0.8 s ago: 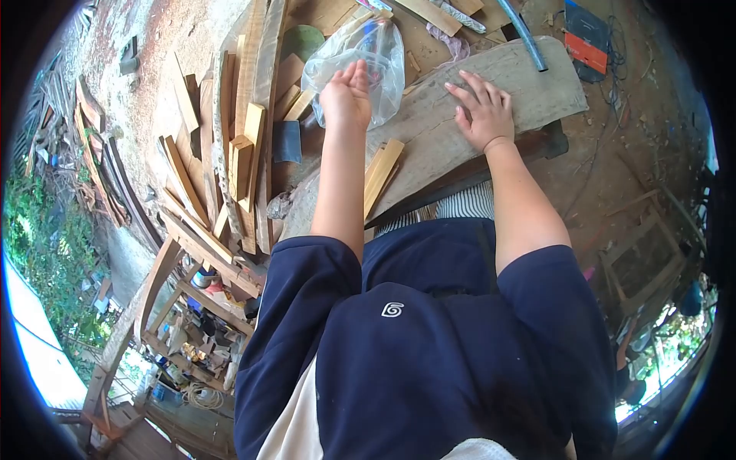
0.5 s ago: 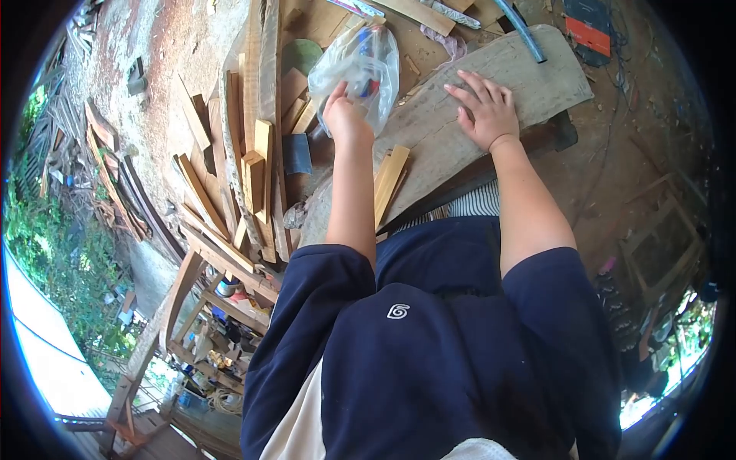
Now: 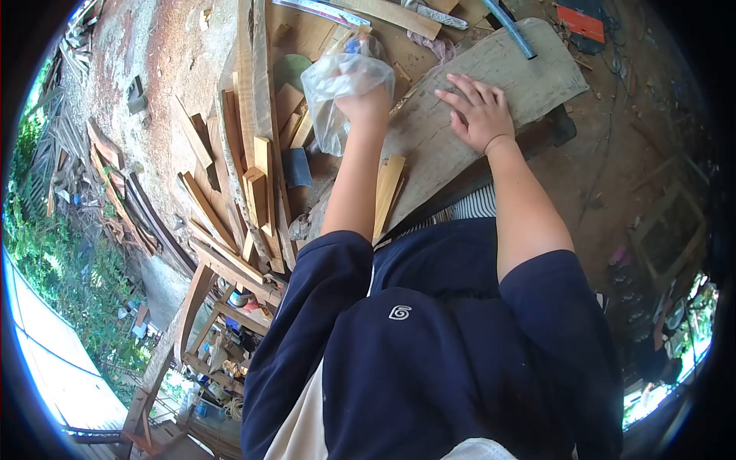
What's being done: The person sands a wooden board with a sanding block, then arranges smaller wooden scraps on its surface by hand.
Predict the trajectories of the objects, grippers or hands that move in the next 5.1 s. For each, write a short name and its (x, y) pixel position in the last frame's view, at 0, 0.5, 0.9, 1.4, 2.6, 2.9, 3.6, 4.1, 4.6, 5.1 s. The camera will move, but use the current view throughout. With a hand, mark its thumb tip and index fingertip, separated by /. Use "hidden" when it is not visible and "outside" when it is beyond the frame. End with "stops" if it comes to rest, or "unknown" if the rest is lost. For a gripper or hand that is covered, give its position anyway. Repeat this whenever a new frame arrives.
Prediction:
clear plastic bag: (347, 92) (370, 80) (362, 79) (347, 81) (347, 98) stops
long narrow yellow wood strip: (388, 195) (388, 195) (388, 195) (388, 195) (386, 184) (376, 190) (349, 209) stops
short flat tan wood piece: hidden hidden hidden hidden hidden (396, 193) (375, 197) (400, 188) (407, 190) (402, 195)
left hand: (374, 72)/(367, 56) (393, 73)/(391, 57) (387, 69)/(383, 58) (377, 68)/(368, 60) (401, 187)/(376, 180) (386, 194)/(368, 186) (392, 198)/(362, 192) (416, 173)/(377, 183) (403, 179)/(379, 167) (402, 180)/(380, 171)

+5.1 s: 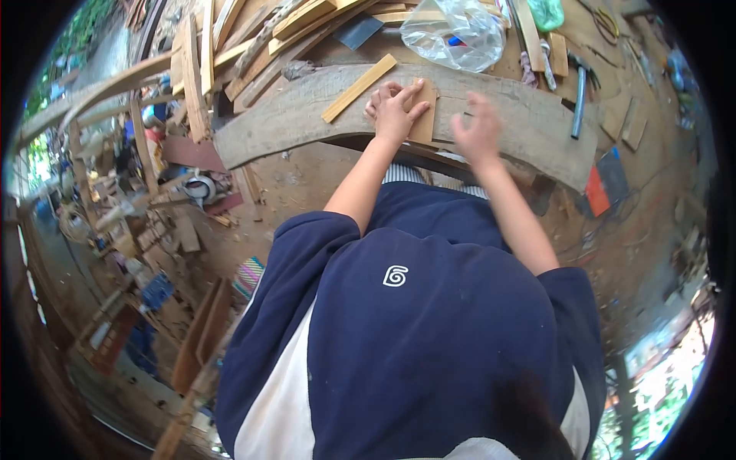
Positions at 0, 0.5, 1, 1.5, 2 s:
long narrow yellow wood strip: (359, 87) (359, 87) (359, 87) (333, 89) (401, 146)
short flat tan wood piece: (423, 112) (423, 110) (496, 99) (519, 106) (519, 106)
flat pale brown wood slat: hidden (406, 106) (402, 100) (397, 102) (423, 95)
left hand: (428, 107)/(420, 86) (420, 107)/(411, 79) (410, 106)/(400, 77) (339, 91)/(324, 87) (410, 145)/(402, 134)
right hand: (451, 119)/(467, 92) (423, 133)/(435, 97) (485, 115)/(510, 92) (441, 105)/(442, 77) (440, 110)/(447, 101)

